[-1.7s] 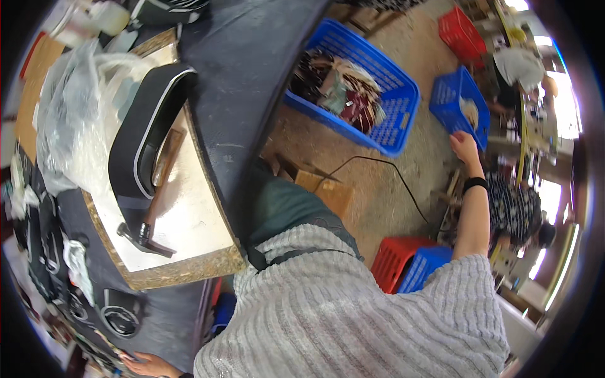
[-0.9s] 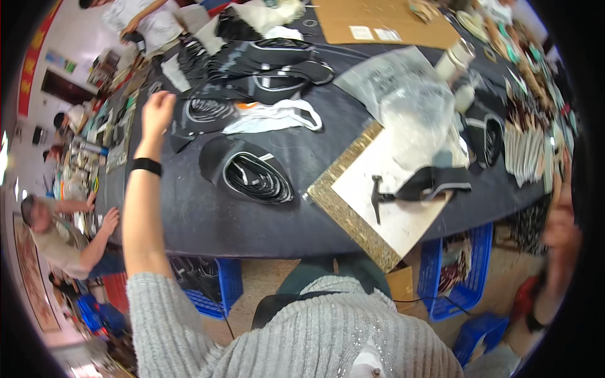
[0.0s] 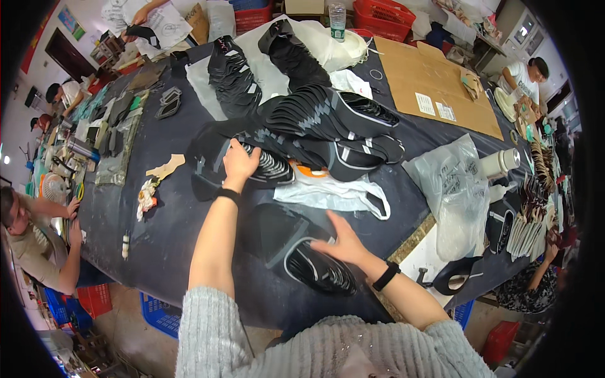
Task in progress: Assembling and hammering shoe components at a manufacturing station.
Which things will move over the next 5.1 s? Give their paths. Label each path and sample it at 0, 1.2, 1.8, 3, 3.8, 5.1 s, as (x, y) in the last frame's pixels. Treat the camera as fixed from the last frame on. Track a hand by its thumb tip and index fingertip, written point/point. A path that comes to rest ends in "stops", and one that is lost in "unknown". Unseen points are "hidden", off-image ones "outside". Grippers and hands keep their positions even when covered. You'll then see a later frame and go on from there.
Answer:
nested stack of black shoe uppers: (301, 253) (297, 255) (309, 246) (334, 115) (327, 206) (352, 198)
nested stack of black shoe uppers: (241, 163) (191, 202) (258, 277) (286, 302) stops
large fanned pile of black shoe uppers: (321, 132) (321, 132) (321, 132) (297, 142) (293, 207) (313, 210)
white plastic bag with orange print: (331, 191) (331, 191) (331, 191) (331, 191) (331, 191) (385, 142)
left hand: (257, 148)/(238, 143) (220, 241)/(209, 197) (306, 310)/(299, 284) (226, 138)/(237, 141) (254, 180)/(266, 183) (358, 116)/(342, 96)
right hand: (315, 243)/(331, 209) (300, 274)/(306, 222) (320, 246)/(313, 224) (350, 149)/(355, 101) (337, 246)/(341, 225) (337, 240)/(346, 206)

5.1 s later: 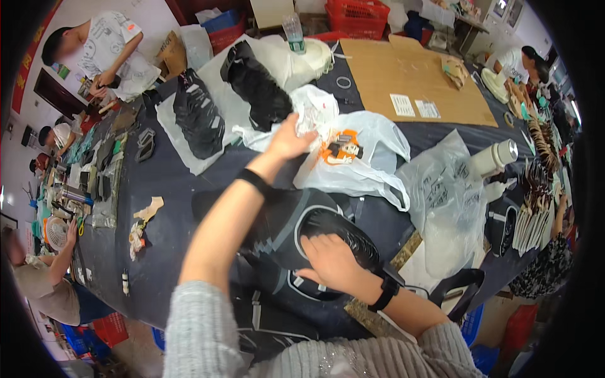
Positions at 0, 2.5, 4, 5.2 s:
nested stack of black shoe uppers: (310, 232) (320, 249) stops
large fanned pile of black shoe uppers: (274, 246) (303, 256) stops
left hand: (315, 138)/(298, 119) (334, 347)/(318, 345) (344, 321)/(338, 318) (369, 353)/(368, 351)
right hand: (302, 273)/(306, 239) (454, 308)/(451, 305) (419, 294)/(420, 293) (458, 322)/(460, 315)

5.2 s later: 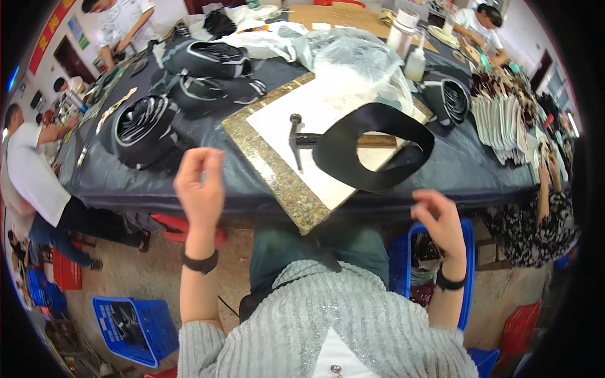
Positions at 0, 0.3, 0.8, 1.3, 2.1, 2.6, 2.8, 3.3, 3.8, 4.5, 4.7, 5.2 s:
single black shoe upper with gray trim: (372, 148) (370, 151) (341, 133) (278, 162) (248, 218) (267, 241) (278, 251) (276, 251) (281, 270) (287, 276) (288, 276) (293, 270)
left hand: (218, 156)/(220, 157) (296, 164)/(295, 138) (262, 147)/(258, 129) (128, 216)/(132, 200) (262, 248)/(266, 224) (272, 268)/(269, 258) (275, 272)/(274, 265) (264, 251)/(264, 263) (267, 244)/(272, 256) (269, 270)/(270, 261) (267, 267)/(269, 259) (252, 270)/(255, 267)
right hand: (413, 210)/(413, 197) (416, 136)/(425, 122) (397, 101)/(395, 71) (319, 110)/(305, 78) (273, 205)/(260, 198) (287, 256)/(281, 213) (281, 283)/(266, 254) (274, 285)/(270, 265) (279, 261)/(282, 260) (281, 274)/(283, 270) (279, 272)/(280, 268) (275, 260)/(275, 263)

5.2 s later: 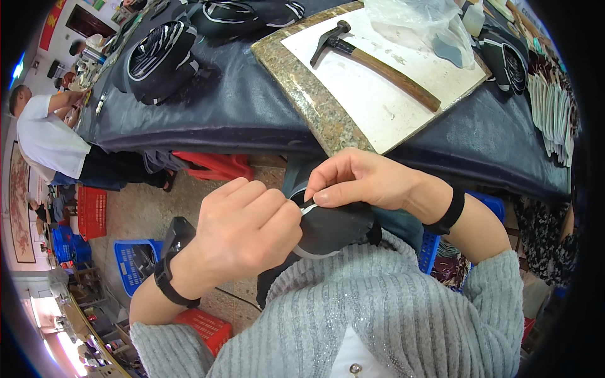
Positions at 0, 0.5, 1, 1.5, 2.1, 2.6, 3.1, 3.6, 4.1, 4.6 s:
single black shoe upper with gray trim: (329, 222) (329, 229) (334, 215) (351, 206) (356, 178) (357, 169) (348, 171) (348, 174) (353, 180) (353, 180)
left hand: (280, 219)/(285, 216) (292, 220)/(295, 209) (294, 211)/(298, 200) (320, 192)/(327, 178) (338, 179)/(334, 157) (323, 170)/(338, 146) (330, 179)/(327, 156) (336, 183)/(335, 154) (337, 185)/(339, 168) (338, 186)/(337, 169)
right hand: (311, 209)/(310, 213) (311, 204)/(313, 213) (312, 193)/(313, 204) (346, 184)/(348, 192) (373, 160)/(380, 154) (368, 159)/(364, 147) (369, 172)/(364, 163) (359, 175)/(363, 157) (365, 179)/(357, 164) (367, 181)/(354, 167)

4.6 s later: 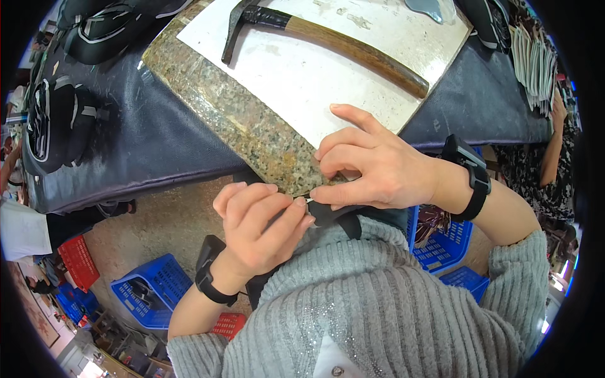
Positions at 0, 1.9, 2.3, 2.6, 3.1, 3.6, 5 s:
hammer with wooden handle: (321, 36) (321, 36) (321, 36) (329, 26) (429, 202) (402, 199) (396, 197)
single black shoe upper with gray trim: (323, 212) (336, 207) (342, 198) (349, 198) (343, 203) (341, 206) (333, 208)
left hand: (305, 219)/(300, 206) (305, 221)/(312, 201) (305, 219)/(316, 199) (309, 217)/(321, 198) (310, 218)/(325, 197) (310, 217)/(324, 198) (308, 220)/(303, 198)
right hand: (340, 207)/(322, 198) (347, 196)/(342, 186) (358, 109)/(339, 83) (326, 40)/(321, 25) (399, 211)/(412, 187) (398, 210)/(408, 193) (404, 204)/(408, 185)

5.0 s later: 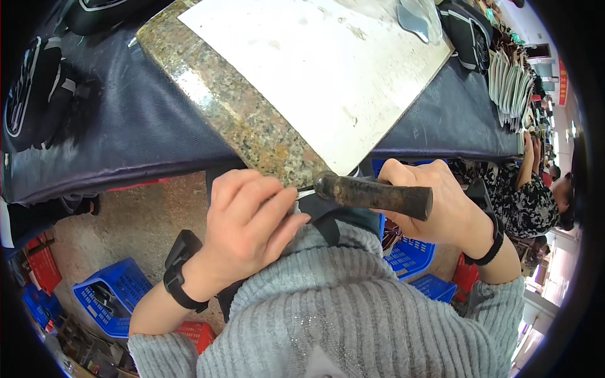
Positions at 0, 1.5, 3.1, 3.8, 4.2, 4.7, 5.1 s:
hammer with wooden handle: (381, 196) (384, 195) (377, 201) (364, 201) (364, 203) (372, 184) (352, 57)
single black shoe upper with gray trim: (320, 205) (311, 208) (314, 206) (306, 206) (306, 210) (298, 217) (314, 211)
left hand: (292, 219)/(291, 194) (292, 216)/(286, 205) (298, 210)/(284, 194) (304, 212)/(289, 195) (294, 214)/(284, 196) (283, 220)/(272, 215) (288, 197)/(280, 189)
right hand: (387, 202)/(393, 185) (367, 210)/(385, 185) (377, 212)/(392, 186) (363, 213)/(390, 182) (361, 214)/(390, 184) (370, 187)/(385, 162) (353, 56)/(356, 40)

